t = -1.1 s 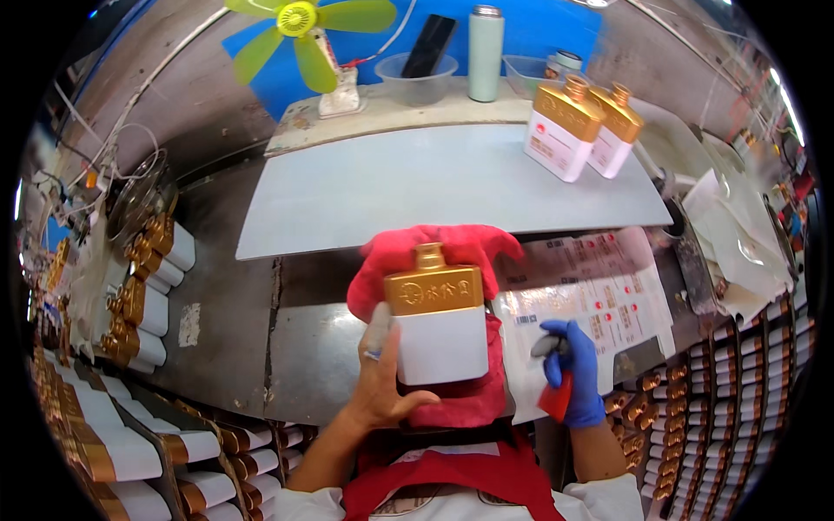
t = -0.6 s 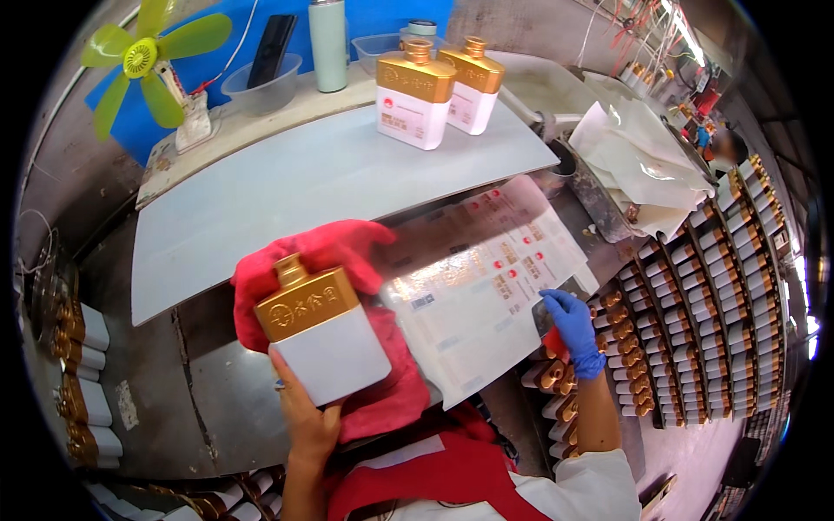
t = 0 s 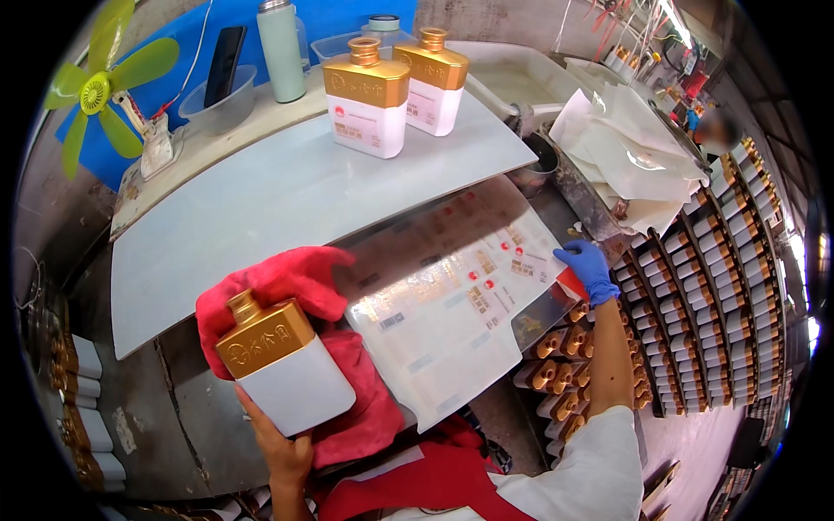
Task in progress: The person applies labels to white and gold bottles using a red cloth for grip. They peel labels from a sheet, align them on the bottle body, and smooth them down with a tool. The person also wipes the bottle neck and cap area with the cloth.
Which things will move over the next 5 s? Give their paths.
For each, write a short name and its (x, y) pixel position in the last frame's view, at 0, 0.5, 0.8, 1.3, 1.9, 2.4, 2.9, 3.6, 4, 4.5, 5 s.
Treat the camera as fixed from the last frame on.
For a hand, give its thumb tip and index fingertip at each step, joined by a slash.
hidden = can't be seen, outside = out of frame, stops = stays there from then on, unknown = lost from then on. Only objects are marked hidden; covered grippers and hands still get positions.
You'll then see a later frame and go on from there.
red plastic squeegee: (572, 283) (577, 277) (573, 285) (480, 434) (374, 419) (371, 415) (368, 410) (385, 408) (374, 417) (398, 401) (383, 415)
clear printed label: (529, 264) (544, 244) (558, 249) (362, 412) (291, 398) (290, 396) (292, 387) (296, 392) (299, 389) stops
left hand: (306, 417)/(237, 387) (313, 412)/(240, 382) (317, 411)/(242, 380) (295, 448)/(254, 397) (289, 384)/(232, 355) (273, 368)/(221, 338) (312, 395)/(289, 360) (255, 399)/(234, 356) (301, 396)/(282, 358) (276, 397)/(244, 353) (290, 401)/(237, 360)
right hand: (551, 258)/(567, 247) (559, 249)/(566, 248) (577, 245)/(580, 244) (435, 392)/(433, 384) (330, 381)/(342, 376) (325, 380)/(334, 374) (328, 386)/(339, 310) (335, 382)/(344, 322) (330, 391)/(341, 326) (354, 360)/(351, 326) (338, 383)/(344, 329)

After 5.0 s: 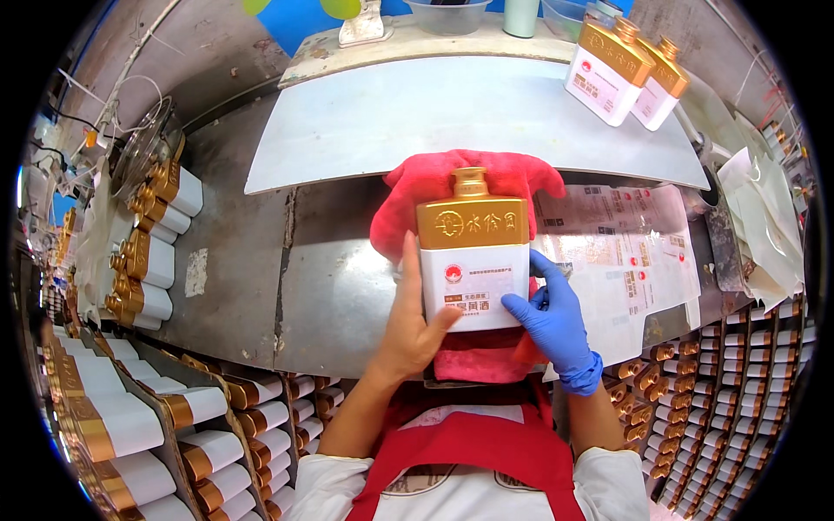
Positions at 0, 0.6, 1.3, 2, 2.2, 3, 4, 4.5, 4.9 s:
red plastic squeegee: (526, 349) (524, 348) (539, 342) (577, 297) (508, 302) (499, 291) (556, 268) (466, 244) (520, 258)
left hand: (455, 298)/(411, 237) (441, 292)/(402, 237) (452, 282)/(403, 224) (460, 316)/(406, 233) (471, 341)/(408, 247) (475, 335)/(408, 252) (444, 298)/(419, 242) (398, 291)/(420, 249) (396, 299)/(413, 251)
right hand: (504, 300)/(526, 253) (499, 300)/(526, 254) (520, 288)/(532, 252) (582, 301)/(600, 256) (511, 318)/(531, 270) (500, 304)/(512, 268) (543, 278)/(568, 254) (479, 291)/(464, 283) (530, 317)/(524, 303)

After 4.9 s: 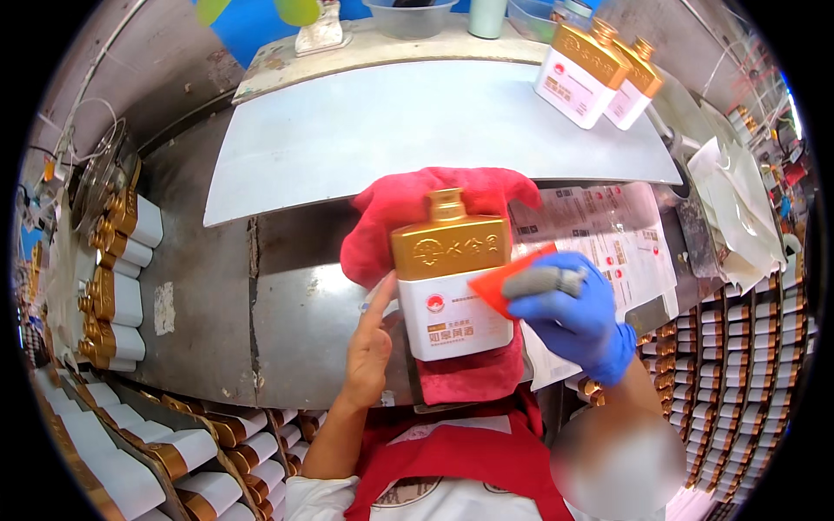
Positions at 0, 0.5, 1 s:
red plastic squeegee: (506, 280) (461, 313) (472, 275)
left hand: (380, 334)/(389, 276) (405, 361)/(389, 288) (425, 383)/(399, 295)
right hand: (520, 338)/(513, 327) (472, 350)/(453, 343) (469, 280)/(459, 258)

